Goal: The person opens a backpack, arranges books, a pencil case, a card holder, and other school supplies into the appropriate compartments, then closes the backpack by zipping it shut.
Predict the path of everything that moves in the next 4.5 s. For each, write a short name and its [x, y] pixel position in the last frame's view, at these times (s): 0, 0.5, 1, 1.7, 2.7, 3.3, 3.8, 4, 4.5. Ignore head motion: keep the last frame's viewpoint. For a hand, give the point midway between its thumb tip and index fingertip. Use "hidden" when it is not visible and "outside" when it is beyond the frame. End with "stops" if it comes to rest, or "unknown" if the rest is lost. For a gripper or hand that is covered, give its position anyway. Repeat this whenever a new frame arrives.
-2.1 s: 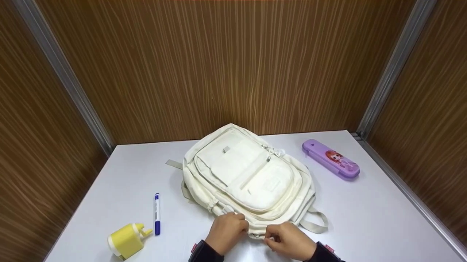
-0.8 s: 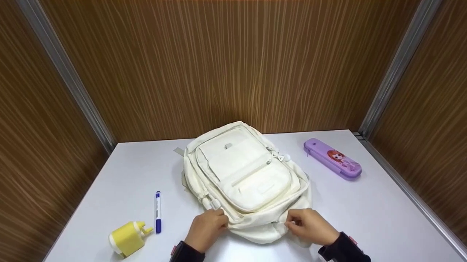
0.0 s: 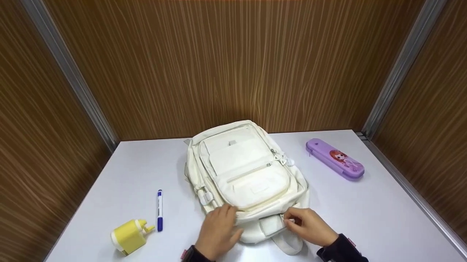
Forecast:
cream backpack: [247, 180] [247, 180] [246, 181] [241, 181] [234, 180] [234, 180] [232, 180] stops
left hand: [243, 217] [265, 210] [257, 209] [239, 209] [228, 211] [264, 213] [261, 213] [258, 215] [252, 221]
right hand: [288, 221] [285, 219] [288, 218] [294, 215] [293, 219] [285, 224] [291, 215] [293, 214] [292, 204]

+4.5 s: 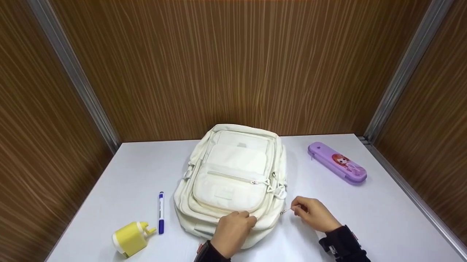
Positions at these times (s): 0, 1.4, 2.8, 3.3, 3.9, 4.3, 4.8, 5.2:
cream backpack: [232, 184] [233, 186] [232, 187] [235, 187] [241, 188] stops
left hand: [255, 224] [245, 225] [235, 225] [246, 223] [263, 223] [268, 227] [238, 225] [238, 224]
right hand: [295, 208] [288, 191] [283, 197] [280, 214] [287, 219] [290, 216] [290, 213] [292, 219]

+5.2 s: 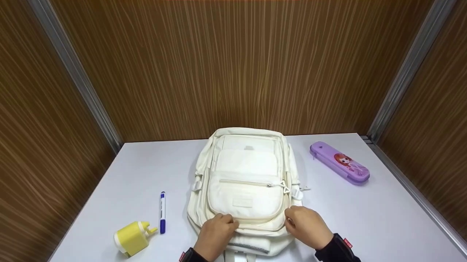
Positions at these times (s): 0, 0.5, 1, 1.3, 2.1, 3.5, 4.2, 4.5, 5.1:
cream backpack: [246, 189] [247, 190] [253, 191] [256, 191] [257, 191] [260, 190] [260, 190] [262, 190] [267, 190]
left hand: [240, 225] [242, 222] [256, 223] [262, 224] [252, 237] [244, 206] [248, 214] [254, 216] [267, 218]
right hand: [294, 220] [291, 227] [298, 225] [300, 227] [304, 228] [286, 228] [283, 235] [278, 239] [275, 242]

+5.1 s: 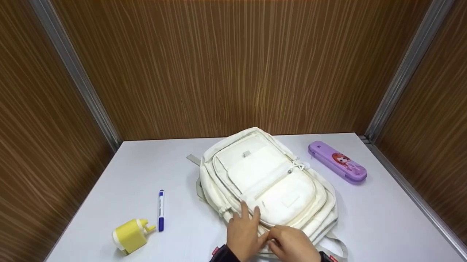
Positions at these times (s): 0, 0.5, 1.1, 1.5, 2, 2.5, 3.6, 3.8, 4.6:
left hand: [266, 217] [244, 200] [245, 205] [247, 213] [252, 218] [253, 216] [255, 218] [268, 223] [282, 227]
right hand: [273, 240] [281, 232] [290, 227] [295, 224] [302, 217] [293, 229] [262, 213] [284, 193] [303, 190]

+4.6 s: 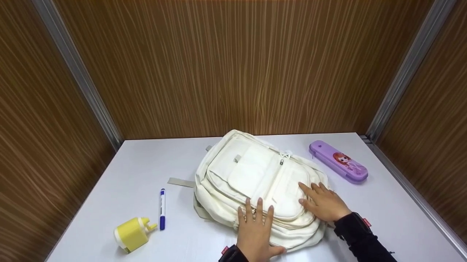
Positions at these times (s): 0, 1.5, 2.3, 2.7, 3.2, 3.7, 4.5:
left hand: [283, 226] [280, 227] [246, 217] [233, 211] [226, 208] [184, 204] [151, 221]
right hand: [304, 189] [311, 188] [301, 202] [292, 209] [288, 210] [284, 214] [278, 215]

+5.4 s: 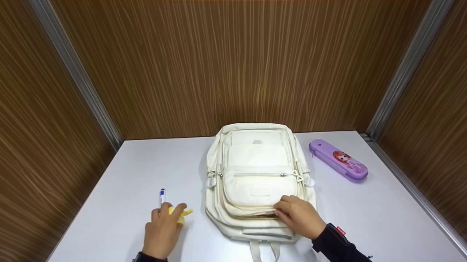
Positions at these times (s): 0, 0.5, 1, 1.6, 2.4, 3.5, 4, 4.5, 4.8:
yellow pencil sharpener: [171, 220] [199, 218] [217, 211] [242, 200] [247, 181] hidden hidden hidden hidden
left hand: [189, 213] [214, 215] [229, 211] [252, 198] [258, 177] unknown
right hand: [278, 209] [279, 194] [279, 182] [280, 174] [282, 171] [283, 173] [284, 174] stops

